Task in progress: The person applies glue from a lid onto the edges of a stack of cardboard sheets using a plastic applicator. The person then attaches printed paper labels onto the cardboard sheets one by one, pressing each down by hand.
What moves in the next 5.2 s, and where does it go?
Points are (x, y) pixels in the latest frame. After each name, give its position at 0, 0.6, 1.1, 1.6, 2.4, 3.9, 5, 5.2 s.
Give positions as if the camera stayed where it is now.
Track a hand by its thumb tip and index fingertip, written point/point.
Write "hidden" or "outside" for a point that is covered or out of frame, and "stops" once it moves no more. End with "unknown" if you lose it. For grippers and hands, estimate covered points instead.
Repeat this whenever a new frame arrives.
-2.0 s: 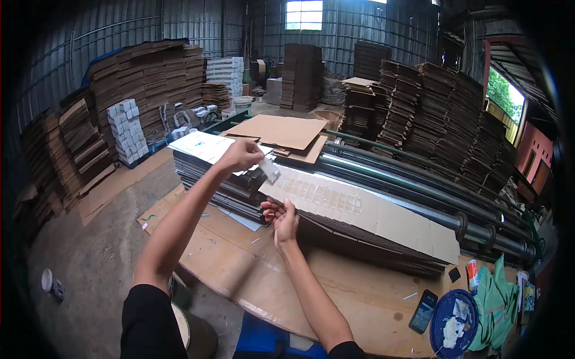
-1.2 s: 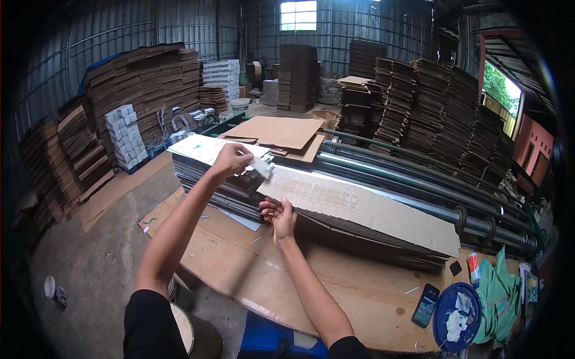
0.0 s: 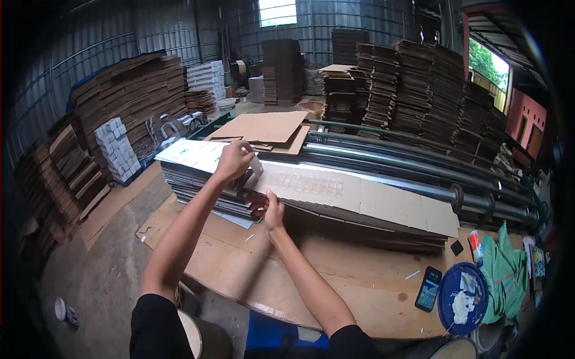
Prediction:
plastic glue applicator: (255, 165) (258, 177) (306, 173) (332, 187) (272, 160) hidden hidden hidden
cardboard box blank with green logo: (389, 203) (389, 203) (389, 203) (389, 203) (389, 203) (398, 219) (337, 289) (334, 290)
left hand: (252, 153)/(249, 153) (251, 169)/(247, 168) (297, 159)/(294, 162) (321, 180)/(318, 181) (263, 158)/(264, 146) (301, 284)/(304, 275) (316, 312)/(322, 279) (311, 312)/(323, 274)
right hand: (269, 188)/(256, 194) (268, 188)/(255, 196) (258, 202)/(251, 214) (369, 202)/(372, 202) (373, 203)/(378, 204) (486, 229)/(487, 225) (331, 312)/(338, 281) (327, 315)/(335, 281)

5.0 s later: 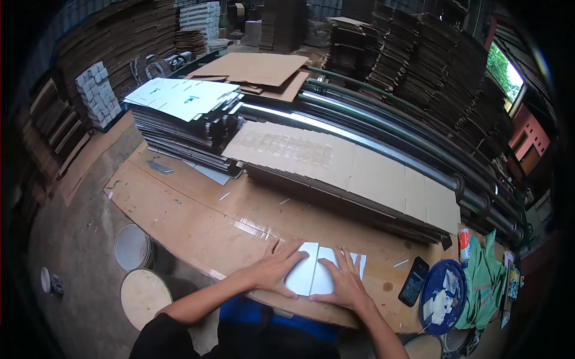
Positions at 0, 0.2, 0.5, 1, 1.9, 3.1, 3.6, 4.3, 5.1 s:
cardboard box blank with green logo: (391, 184) (391, 184) (391, 184) (391, 184) (391, 184) (399, 179) (361, 267) (308, 271) (313, 273)
left hand: (295, 296)/(305, 257) (290, 295)/(307, 252) (289, 295)/(308, 253) (293, 292)/(306, 254) (292, 290)/(306, 255) (294, 286)/(299, 259) (289, 282)/(299, 261) (287, 290)/(299, 264) (298, 300)/(313, 251)
right hand: (311, 297)/(323, 261) (308, 299)/(319, 260) (306, 300)/(320, 260) (307, 300)/(319, 262) (303, 302)/(309, 268) (449, 224)/(457, 234) (447, 284)/(450, 273) (313, 303)/(316, 263) (307, 302)/(315, 263)

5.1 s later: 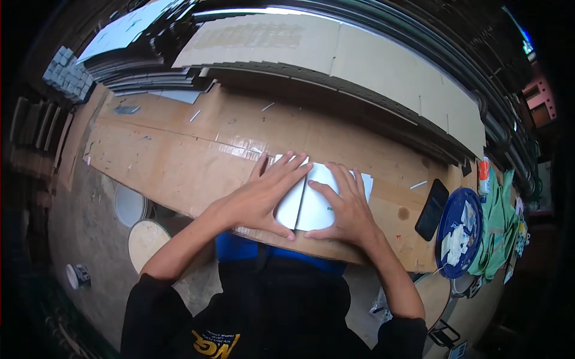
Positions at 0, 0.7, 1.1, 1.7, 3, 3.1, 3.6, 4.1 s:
cardboard box blank with green logo: (395, 74) (395, 74) (395, 74) (395, 74) (395, 74) (395, 74) (424, 97) (300, 191)
right hand: (305, 237)/(313, 184) (305, 238)/(313, 184) (305, 238)/(312, 185) (303, 241)/(299, 192) (407, 173)/(436, 148) (470, 150)/(486, 156) (509, 209)/(506, 202) (310, 234)/(316, 192)

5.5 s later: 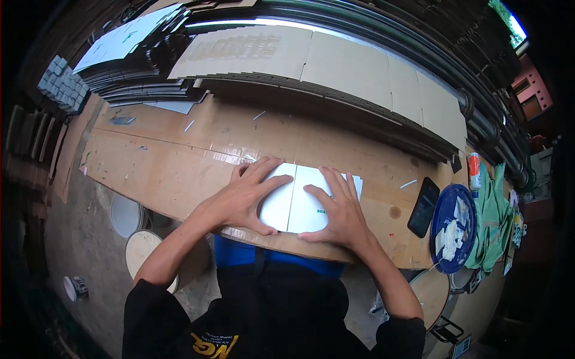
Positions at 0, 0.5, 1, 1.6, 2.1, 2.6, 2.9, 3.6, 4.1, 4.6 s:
cardboard box blank with green logo: (367, 74) (367, 74) (367, 74) (372, 74) (379, 72) (302, 200) (282, 197) (300, 200) stops
left hand: (273, 236)/(290, 179) (278, 230)/(289, 180) (279, 226)/(289, 180) (279, 225)/(288, 180) (278, 226)/(281, 183) (271, 226)/(276, 195) (272, 219)/(272, 182) (267, 234)/(283, 177) (266, 236)/(285, 177) (273, 227)/(285, 177)
right hand: (299, 238)/(308, 189) (299, 237)/(308, 188) (300, 236)/(308, 188) (453, 126)/(458, 146) (468, 123)/(468, 137) (377, 230)/(405, 194) (303, 238)/(309, 195) (298, 237)/(306, 188) stops

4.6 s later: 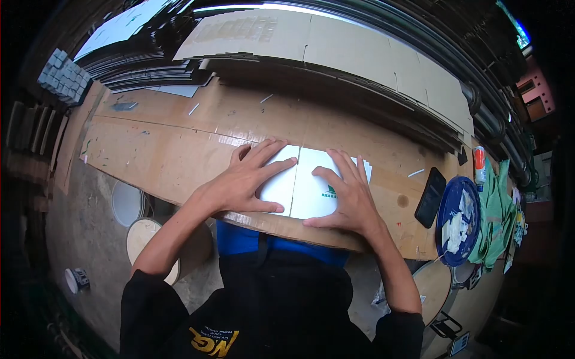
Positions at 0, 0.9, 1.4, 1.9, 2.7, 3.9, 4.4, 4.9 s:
cardboard box blank with green logo: (368, 56) (368, 56) (398, 74) (292, 182) (298, 181) (309, 183) stops
left hand: (281, 212)/(294, 161) (284, 211)/(290, 165) (280, 213)/(287, 172) (271, 208)/(278, 180) (276, 215)/(281, 181) (279, 223)/(290, 163) stops
right hand: (305, 226)/(316, 173) (431, 134)/(452, 136) (484, 140)/(481, 149) (349, 219)/(363, 184) (313, 228)/(313, 162) (309, 227)/(313, 164) (319, 218)/(331, 156) (450, 114)/(460, 130)

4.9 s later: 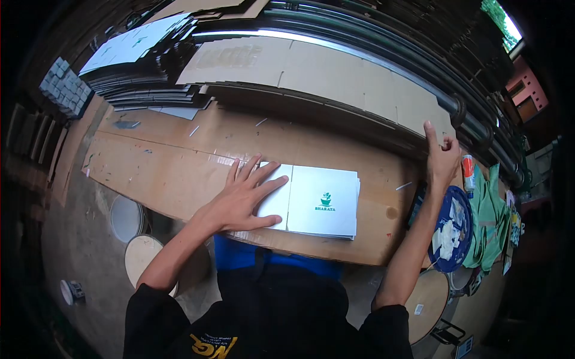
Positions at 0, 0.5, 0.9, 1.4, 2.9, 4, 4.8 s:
cardboard box blank with green logo: (352, 81) (344, 178) (301, 192) (296, 195) (307, 199) stops
left hand: (278, 224)/(283, 179) (271, 217)/(275, 191) (273, 221)/(281, 194) (276, 217)/(280, 168) (275, 235)/(296, 185) (285, 226)/(293, 185) (287, 226)/(292, 183)
right hand: (432, 127)/(442, 141) (457, 207)/(459, 194) (313, 232)/(321, 190) (310, 235)/(311, 187) unknown

